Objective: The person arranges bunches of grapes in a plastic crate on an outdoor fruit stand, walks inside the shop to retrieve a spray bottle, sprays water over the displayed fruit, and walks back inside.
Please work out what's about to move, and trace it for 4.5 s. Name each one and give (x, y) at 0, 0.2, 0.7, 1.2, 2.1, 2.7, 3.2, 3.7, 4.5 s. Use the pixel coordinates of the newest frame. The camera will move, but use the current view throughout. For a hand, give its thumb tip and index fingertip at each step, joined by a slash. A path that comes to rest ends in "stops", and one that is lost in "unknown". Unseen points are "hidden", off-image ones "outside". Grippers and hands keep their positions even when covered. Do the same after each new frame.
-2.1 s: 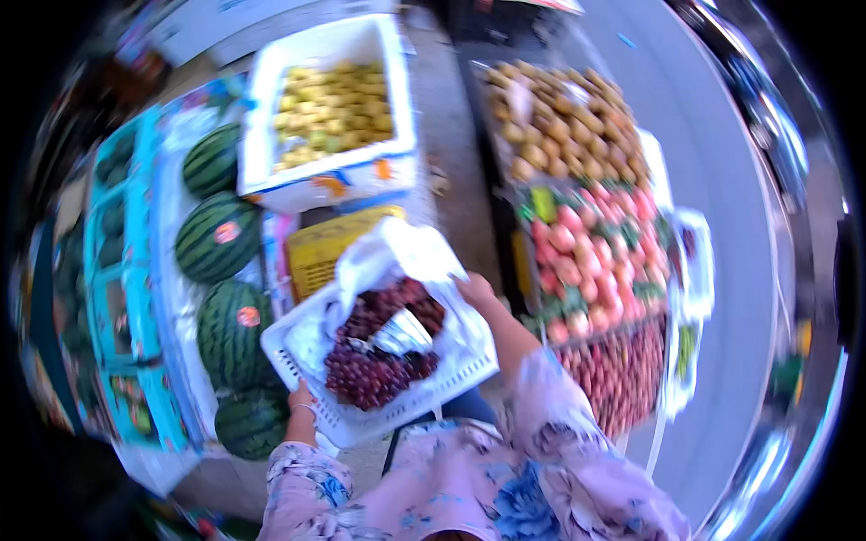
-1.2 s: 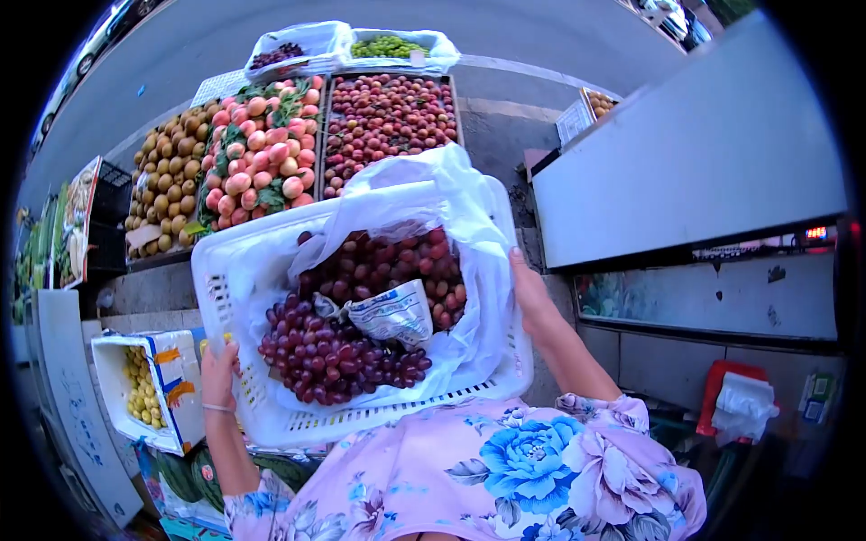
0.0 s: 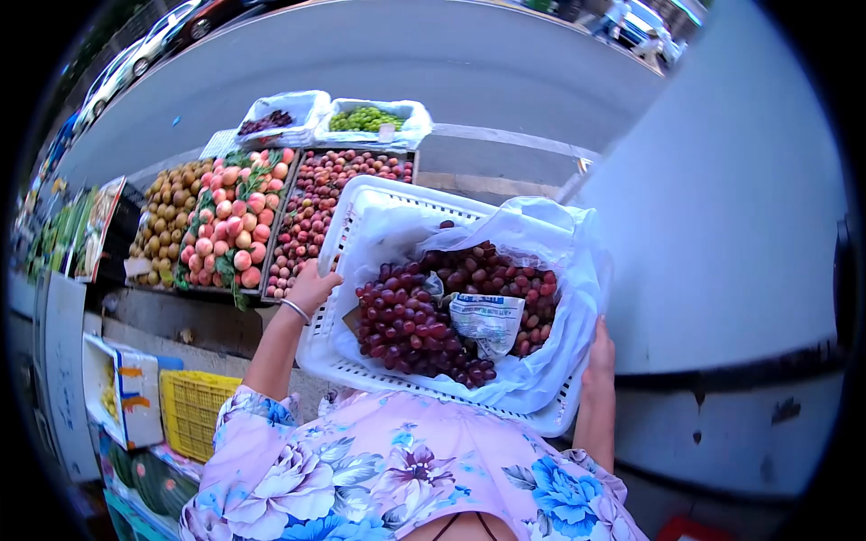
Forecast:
white plastic crate: (453, 306) (446, 310) (481, 311) (563, 221) (577, 111) (519, 67) (459, 45) (403, 39) (313, 47)
white plastic liner bag: (471, 300) (463, 306) (495, 305) (573, 220) (584, 106) (523, 63) (460, 41) (402, 35) (309, 46)
bunch of dark red grapes: (409, 325) (397, 333) (443, 338) (559, 203) (568, 100) (529, 55) (468, 29) (413, 18) (322, 21)
crumpled printed paper: (486, 322) (477, 333) (524, 333) (617, 201) (599, 83) (543, 42) (477, 19) (413, 11) (317, 19)
brown cardboard price tag: (353, 321) (341, 328) (389, 333) (525, 186) (544, 94) (516, 60) (458, 34) (411, 24) (325, 24)
left hand: (339, 279)/(336, 268) (331, 284)/(327, 273) (371, 286)/(366, 278) (510, 161)/(501, 157) (541, 78)/(531, 79) (503, 47)/(494, 52) (447, 23)/(440, 29) (397, 19)/(393, 26) (314, 28)/(312, 32)
right hand: (602, 316)/(580, 315) (600, 326)/(578, 323) (627, 327)/(607, 327) (672, 227)/(658, 230) (635, 103)/(628, 109) (565, 35)/(562, 42) (494, 10)/(490, 14) outside/(417, 3) (312, 5)/(313, 12)

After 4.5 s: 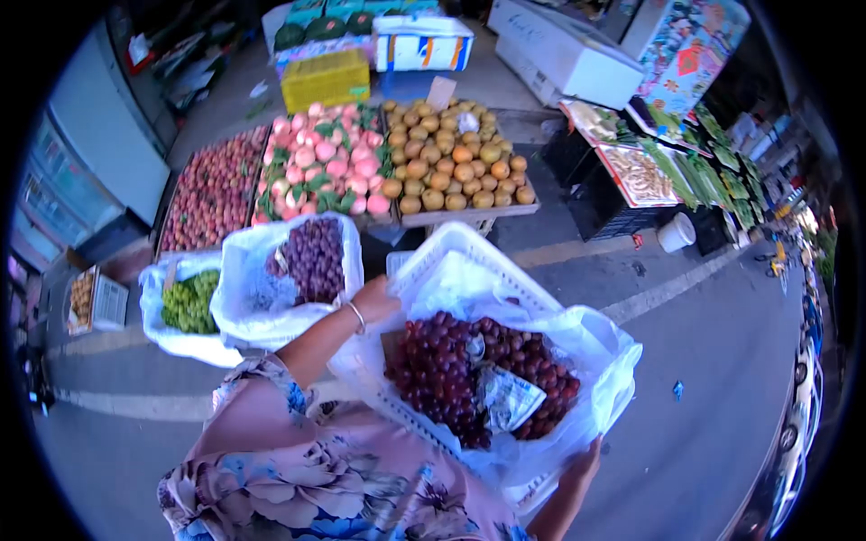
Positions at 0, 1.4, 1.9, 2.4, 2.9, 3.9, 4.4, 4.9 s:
white plastic crate: (480, 368) (433, 288) (433, 281) stops
white plastic liner bag: (501, 372) (439, 277) (436, 270) (439, 268) (439, 268) (439, 268) (438, 269) (444, 264)
bunch of dark red grapes: (440, 372) (411, 279) (411, 278) (409, 276) (414, 258) (405, 227) (433, 218) (472, 218)
crumpled printed paper: (510, 399) (447, 257) (441, 241) (440, 246) (440, 240) (472, 209) (511, 184) (511, 184)
brown cardboard price tag: (394, 346) (378, 309) stops
left hand: (399, 303)/(390, 292) (367, 278)/(365, 277) (369, 268)/(357, 270) (388, 270)/(384, 276) (410, 255)/(406, 258) (404, 226)/(400, 224) (437, 215)/(433, 213) (475, 209)/(469, 210)
right hand: (603, 435)/(583, 430) (494, 221)/(490, 235) (482, 224)/(490, 222) (435, 265)/(437, 266) (456, 254)/(456, 242) (497, 235)/(497, 231) (497, 243)/(494, 234) (526, 242)/(525, 241)

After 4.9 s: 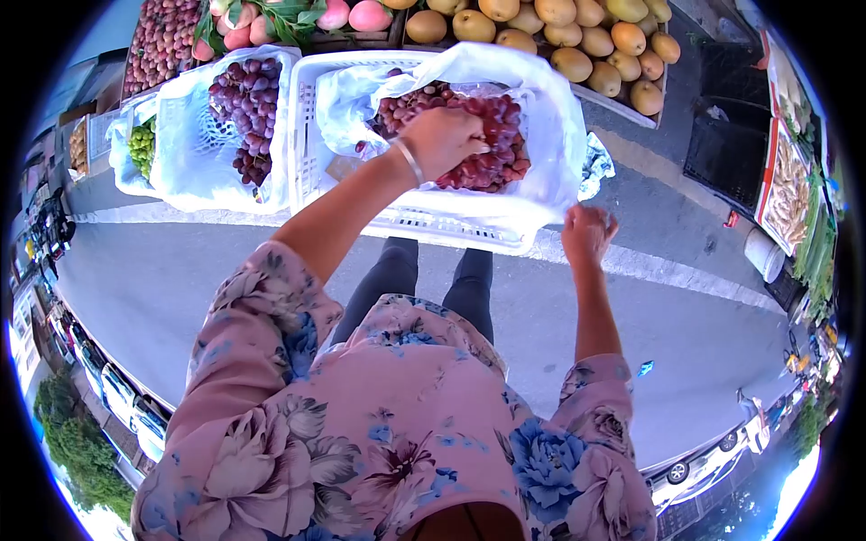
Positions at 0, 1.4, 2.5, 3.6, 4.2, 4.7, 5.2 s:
white plastic liner bag: (452, 133) (446, 151) (430, 157) (398, 153) (409, 162) (428, 159) (428, 141)
brown cardboard price tag: (344, 169) (329, 204) (411, 165) (417, 183) stops
left hand: (484, 147)/(472, 139) (299, 218)/(300, 219) (314, 220)/(294, 223) (282, 223)/(268, 216) (281, 219)/(297, 213) (310, 227)/(308, 212) (337, 210)/(319, 186)
right hand: (574, 217)/(573, 213) (370, 238)/(365, 229) (398, 162)/(413, 135) (275, 100)/(268, 87) (290, 68)/(309, 62) (385, 33)/(392, 28) (450, 227)/(435, 191)

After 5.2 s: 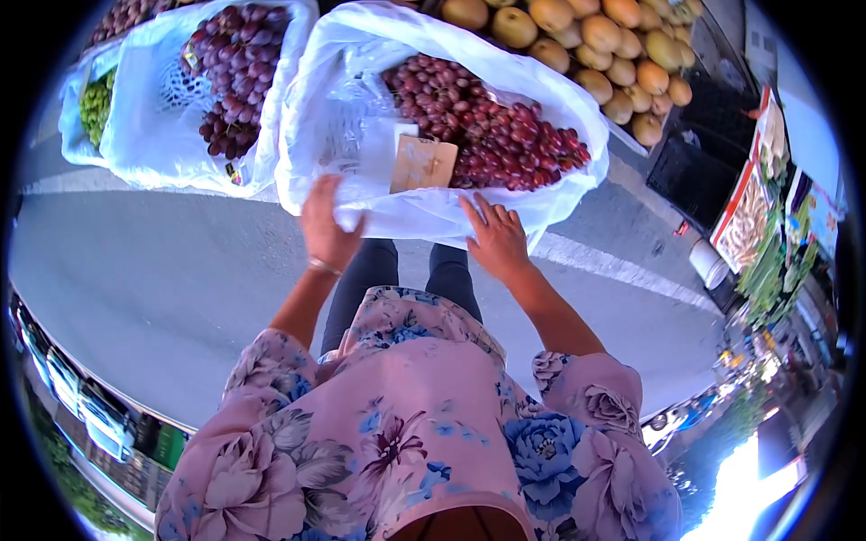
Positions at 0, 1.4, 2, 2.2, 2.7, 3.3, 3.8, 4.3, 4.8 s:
brown cardboard price tag: (424, 165) (420, 170) (405, 170) (404, 171) (426, 172) (421, 251) (453, 226) (462, 240) (465, 250)
left hand: (354, 208)/(338, 177) (400, 131)/(395, 111) (385, 106)/(370, 117) (353, 106)/(345, 115) (258, 110)/(255, 105) (291, 127)/(292, 102) (312, 147)/(287, 107) (453, 237)/(464, 229) (452, 250)/(464, 243)
right hand: (475, 238)/(468, 200) (434, 199)/(447, 190) (412, 193)/(423, 196) (412, 199)/(418, 198) (440, 210)/(445, 208) (458, 269)/(461, 259) (488, 265)/(493, 258) (534, 228)/(529, 228) (624, 172)/(636, 169)

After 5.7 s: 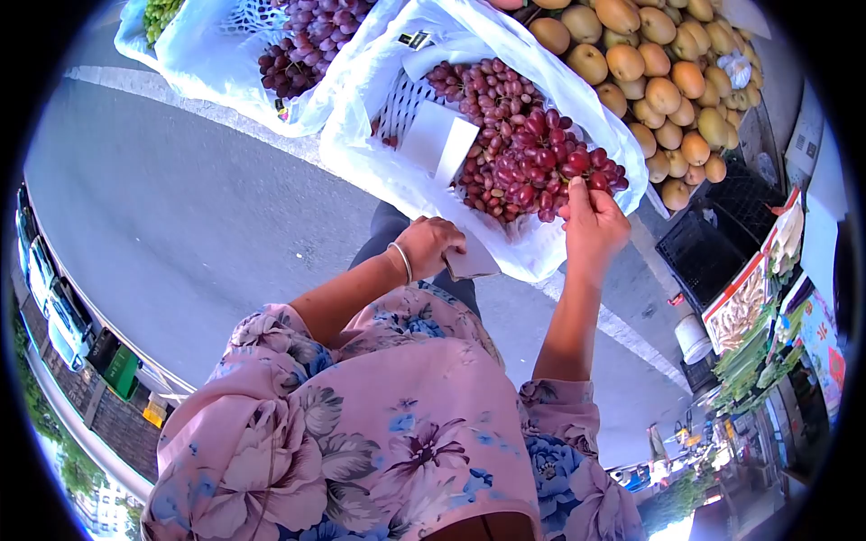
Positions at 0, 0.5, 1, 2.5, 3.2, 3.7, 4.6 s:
bunch of dark red grapes: (558, 162) (476, 46) (442, 47) (459, 72) stops
brown cardboard price tag: (468, 257) (449, 255) (432, 236) (397, 189) (394, 209) (390, 207) (440, 255)
large bunch of pale red grapes: hidden (469, 156) (469, 156) (545, 175) (522, 106) stops
bunch of pale red grapes: hidden hidden hidden (493, 171) (493, 171) (493, 171) (512, 178)
left hand: (444, 256)/(457, 251) (427, 253)/(437, 246) (411, 236)/(417, 227) (386, 193)/(385, 186) (382, 212)/(382, 204) (380, 208)/(376, 201) (428, 256)/(429, 243)
right hand: (577, 180)/(570, 198) (480, 48)/(486, 75) (452, 23)/(467, 37) (563, 209)/(556, 218) (562, 82)/(560, 89) (542, 173)/(536, 178) (517, 193)/(521, 192)

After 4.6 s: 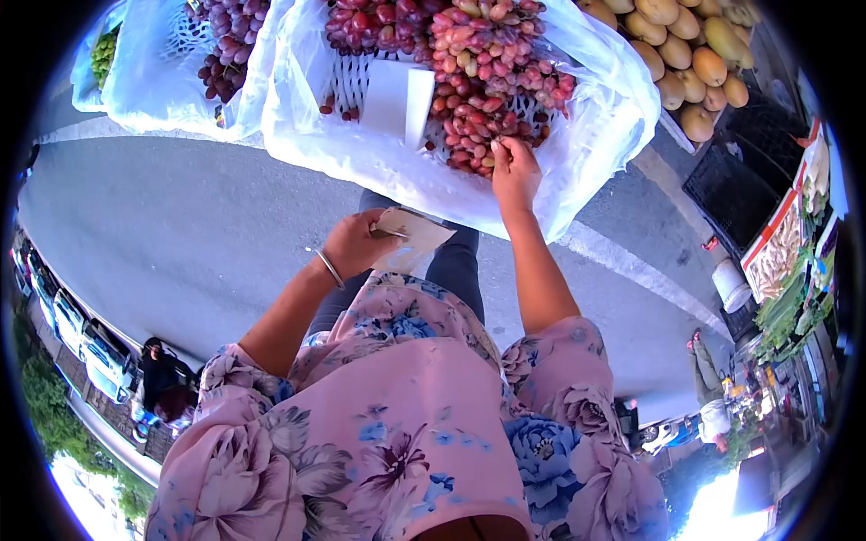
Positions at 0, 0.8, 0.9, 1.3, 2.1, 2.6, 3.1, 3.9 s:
brown cardboard price tag: (410, 239) (416, 242) (416, 242) (414, 244) (452, 242) (452, 233) (452, 241) (463, 226)
bunch of pale red grapes: (480, 127) (566, 90) (563, 68) (553, 60) stops
small bunch of pale red grapes: (474, 157) (474, 157) (474, 157) (474, 157) (491, 150) (500, 139) (544, 157) (595, 63)
left hand: (394, 243)/(395, 226) (400, 247)/(401, 229) (400, 246)/(403, 229) (399, 248)/(400, 229) (435, 238)/(440, 226) (436, 234)/(441, 220) (434, 241)/(442, 231) (456, 225)/(456, 208)
right hand: (497, 145)/(502, 143) (616, 115)/(609, 112) (614, 103)/(609, 100) (605, 80)/(598, 79) (463, 158)/(459, 155) (479, 148)/(478, 144) (570, 187)/(576, 182) (653, 89)/(648, 84)

